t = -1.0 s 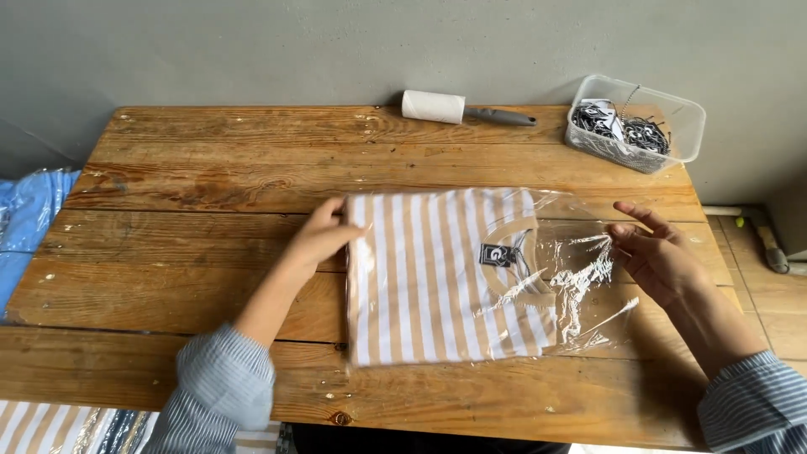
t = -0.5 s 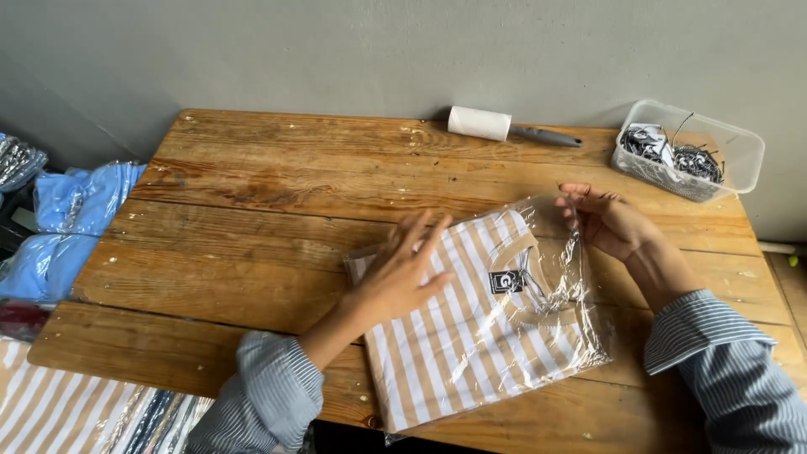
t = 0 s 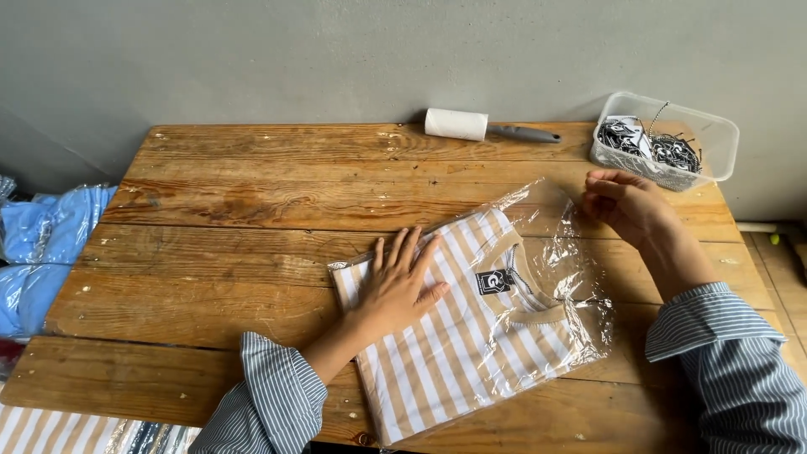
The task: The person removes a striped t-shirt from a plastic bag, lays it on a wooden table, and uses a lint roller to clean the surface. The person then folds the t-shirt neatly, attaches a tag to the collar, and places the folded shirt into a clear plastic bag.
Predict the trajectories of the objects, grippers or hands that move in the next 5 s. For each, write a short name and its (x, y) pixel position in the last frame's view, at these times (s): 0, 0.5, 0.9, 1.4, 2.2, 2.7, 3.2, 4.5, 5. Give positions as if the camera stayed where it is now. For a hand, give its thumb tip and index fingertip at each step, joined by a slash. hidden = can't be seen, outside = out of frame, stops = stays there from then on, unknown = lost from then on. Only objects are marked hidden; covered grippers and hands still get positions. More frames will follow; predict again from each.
beige striped t-shirt in clear plastic bag: (462, 322) (461, 319) (461, 323) (480, 314) (428, 200) (440, 248) (437, 242) (449, 233) (437, 244)
left hand: (446, 287)/(435, 238) (447, 288)/(437, 239) (448, 276)/(433, 230) (506, 223)/(513, 207) (372, 265)/(386, 263) (379, 293)/(389, 303) (376, 285)/(383, 260) (351, 138)/(350, 163) (411, 210)/(401, 171)
right hand: (587, 182)/(588, 176) (562, 201)/(572, 187) (590, 181)/(601, 176) (675, 335)/(717, 299) (583, 306)/(552, 299) (528, 273)/(519, 286) (521, 270)/(521, 243) (553, 127)/(540, 136) (462, 214)/(465, 169)

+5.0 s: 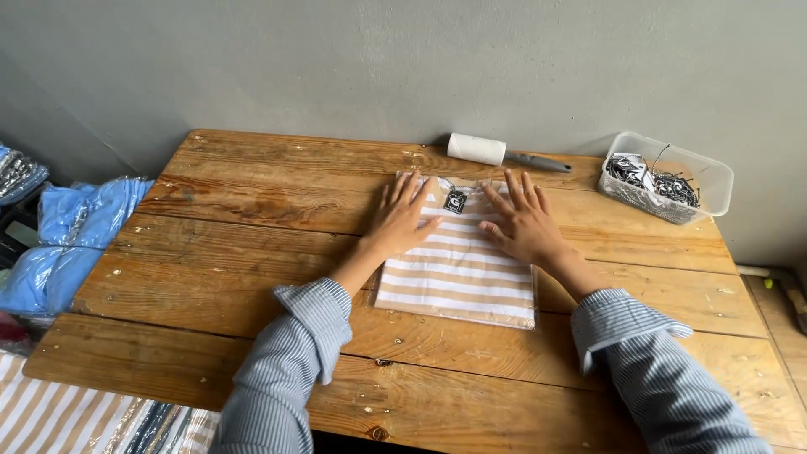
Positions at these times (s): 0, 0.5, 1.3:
beige striped t-shirt in clear plastic bag: (458, 252) (459, 253) (400, 398)
left hand: (437, 218)/(429, 183) (442, 229)/(432, 195) outside
right hand: (484, 225)/(488, 185) (476, 238)/(480, 204) (505, 394)/(503, 352)

